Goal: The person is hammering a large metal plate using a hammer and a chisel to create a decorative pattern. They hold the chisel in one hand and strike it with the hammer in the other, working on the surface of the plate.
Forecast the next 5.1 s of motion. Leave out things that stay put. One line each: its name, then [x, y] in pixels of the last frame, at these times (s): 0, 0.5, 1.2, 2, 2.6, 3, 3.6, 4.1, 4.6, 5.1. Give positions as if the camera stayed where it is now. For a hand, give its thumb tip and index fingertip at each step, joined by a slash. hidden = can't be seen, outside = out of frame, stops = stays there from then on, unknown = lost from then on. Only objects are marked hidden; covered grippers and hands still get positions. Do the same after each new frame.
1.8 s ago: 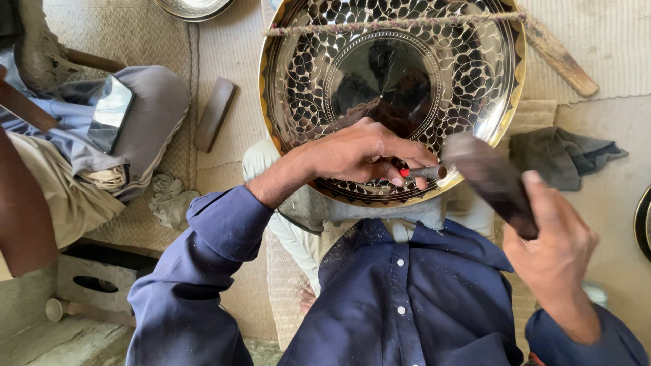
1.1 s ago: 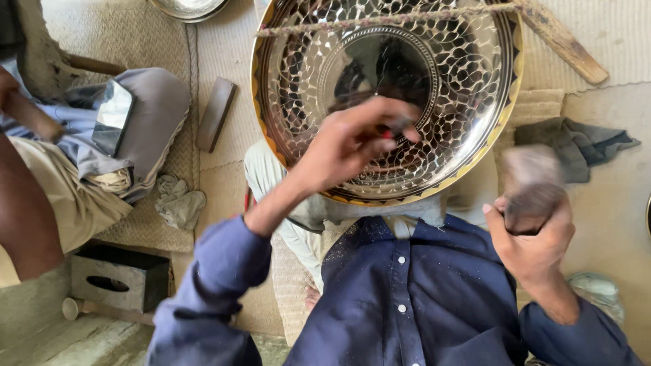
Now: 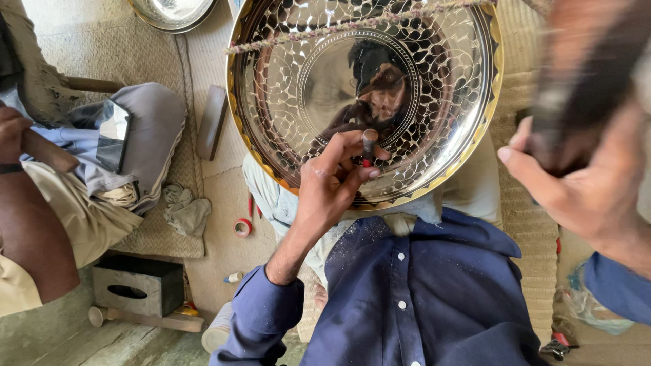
dark wooden mallet: [582, 81] [459, 109] [448, 118] [449, 114] [451, 104] [454, 93] [452, 114] [460, 93] [512, 50] [448, 60]
metal chisel with red tape: [368, 148] [361, 144] [365, 146] [372, 145] [373, 141] [375, 139] [374, 145] [357, 138] [355, 140] [361, 139]
left hand: [373, 167]/[369, 134] [369, 165]/[363, 129] [369, 160]/[366, 131] [370, 160]/[372, 129] [369, 159]/[373, 124] [369, 159]/[376, 125] [369, 158]/[374, 126] [370, 154]/[351, 122] [371, 155]/[349, 126] [371, 157]/[355, 127]
right hand: [508, 150]/[549, 91] [509, 143]/[487, 83] [510, 139]/[461, 98] [509, 141]/[460, 85] [514, 137]/[465, 77] [521, 132]/[472, 69] [519, 137]/[472, 75] [525, 118]/[477, 62] [514, 97]/outside [519, 103]/[452, 48]

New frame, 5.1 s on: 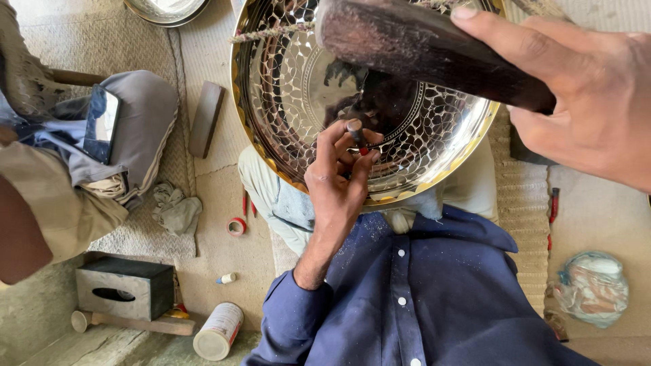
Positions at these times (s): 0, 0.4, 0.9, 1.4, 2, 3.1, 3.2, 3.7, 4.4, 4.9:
dark wooden mallet: [448, 56] [436, 99] [453, 44] [430, 101] [430, 105] [438, 64] [431, 99] [434, 101] [571, 172] [571, 203]
metal chisel with red tape: [359, 136] [346, 139] [352, 139] [356, 142] [358, 144] [356, 133] [358, 139] [348, 141] [409, 145] [413, 168]
left hand: [370, 155]/[354, 124] [366, 146]/[344, 122] [370, 150]/[347, 126] [368, 149]/[345, 125] [368, 147]/[344, 124] [367, 148]/[351, 121] [370, 145]/[353, 127] [362, 146]/[346, 122] [400, 165]/[429, 128] [395, 173]/[436, 158]
right hand: [518, 99]/[452, 43] [531, 119]/[446, 77] [544, 72]/[475, 22] [524, 99]/[438, 75] [515, 103]/[438, 64] [517, 100]/[443, 53] [526, 101]/[442, 59] [522, 112]/[446, 71] [495, 209]/[537, 180] [501, 220]/[574, 209]

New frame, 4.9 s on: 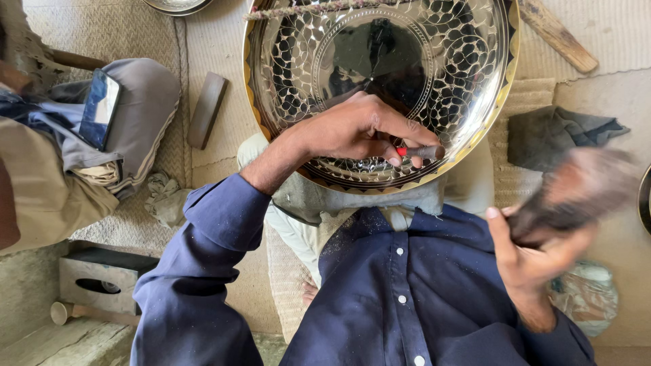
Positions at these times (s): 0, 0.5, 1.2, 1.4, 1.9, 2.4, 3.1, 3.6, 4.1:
dark wooden mallet: [568, 198] [489, 173] [486, 171] [485, 172] [572, 174] [550, 182] [601, 166] [517, 97] [464, 113]
metal chisel with red tape: [420, 153] [419, 154] [417, 154] [417, 152] [421, 145] [399, 105] [405, 119] [406, 119] [402, 124]
left hand: [402, 158]/[444, 142] [400, 162]/[442, 145] [398, 161]/[441, 145] [393, 155]/[439, 145] [400, 159]/[439, 134] [395, 131]/[410, 83] [391, 134]/[412, 97] [388, 136]/[411, 99] [393, 137]/[419, 104]
right hand: [499, 214]/[570, 204] [495, 198]/[523, 169] [513, 200]/[552, 153] [521, 202]/[554, 157] [521, 197]/[576, 159] [479, 188]/[520, 171] [535, 174]/[625, 141] [505, 156]/[521, 97] [510, 147]/[508, 89]

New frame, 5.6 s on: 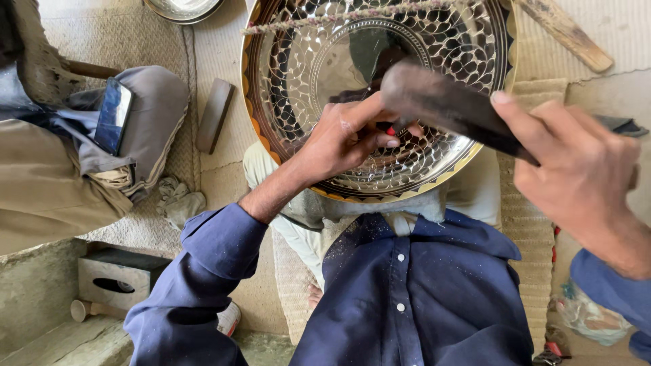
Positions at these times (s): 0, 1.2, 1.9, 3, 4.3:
dark wooden mallet: [466, 114] [500, 93] [463, 120] [470, 97] [485, 101]
left hand: [396, 139]/[409, 105] [385, 142]/[406, 109] [390, 149]/[404, 113] [391, 136]/[402, 96] [373, 140]/[401, 111]
right hand: [520, 140]/[535, 82] [501, 144]/[512, 91] [505, 140]/[504, 89] [511, 135]/[526, 104] [502, 153]/[512, 95]

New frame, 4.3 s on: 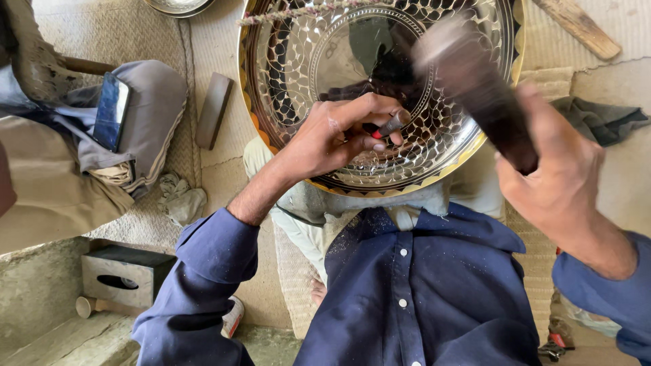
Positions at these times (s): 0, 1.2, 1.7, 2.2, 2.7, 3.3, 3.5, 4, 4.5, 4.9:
dark wooden mallet: [486, 97] [507, 94] [574, 83] [493, 120] [547, 190] [521, 220] [560, 209] [479, 193] [543, 179] [541, 174]
metal chisel with red tape: [392, 125] [391, 129] [387, 120] [366, 100] [406, 173] [410, 186] [411, 188] [412, 176] stops
left hand: [372, 138]/[400, 109] [380, 145]/[401, 115] [380, 138]/[397, 106] [373, 120]/[378, 84] [391, 193]/[427, 165] [386, 197]/[430, 184] [388, 201]/[433, 186] [379, 178]/[433, 173] [380, 176]/[436, 166] [383, 178]/[434, 164]
right hand: [504, 149]/[513, 90] [518, 149]/[519, 90] [517, 138]/[569, 62] [508, 163]/[533, 104] [493, 221]/[524, 214] [499, 234]/[528, 213] [497, 222]/[530, 199] [504, 224]/[542, 204] [512, 221]/[549, 171] [517, 215]/[546, 169]

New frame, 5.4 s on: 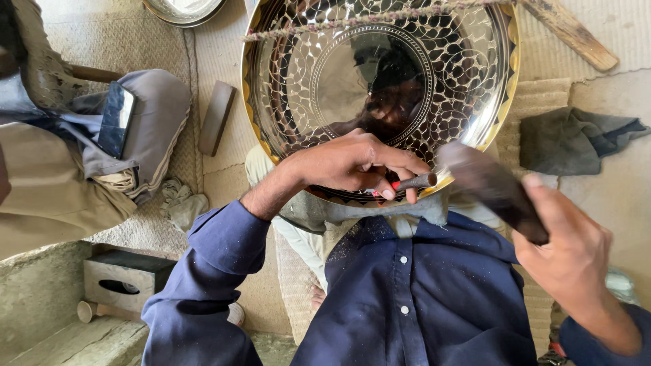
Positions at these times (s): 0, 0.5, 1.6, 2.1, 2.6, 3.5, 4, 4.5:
dark wooden mallet: [495, 191] [523, 185] [569, 152] [474, 155] [527, 125] [482, 156] [600, 171] [582, 134]
metal chisel with red tape: [414, 183] [414, 182] [412, 164] [412, 162] [413, 159] [413, 164] [410, 160] [410, 152]
left hand: [379, 183]/[433, 174] [387, 185]/[437, 171] [398, 185]/[425, 153] [402, 181]/[427, 144] [399, 179]/[425, 147] [390, 175]/[428, 154] [399, 177]/[425, 147] [404, 177]/[425, 136]
right hand: [513, 223]/[538, 172] [510, 219]/[522, 181] [501, 201]/[544, 163] [498, 198]/[529, 141] [506, 188]/[536, 131] [511, 197]/[534, 138] [538, 188]/[568, 172] [501, 177]/[571, 125]

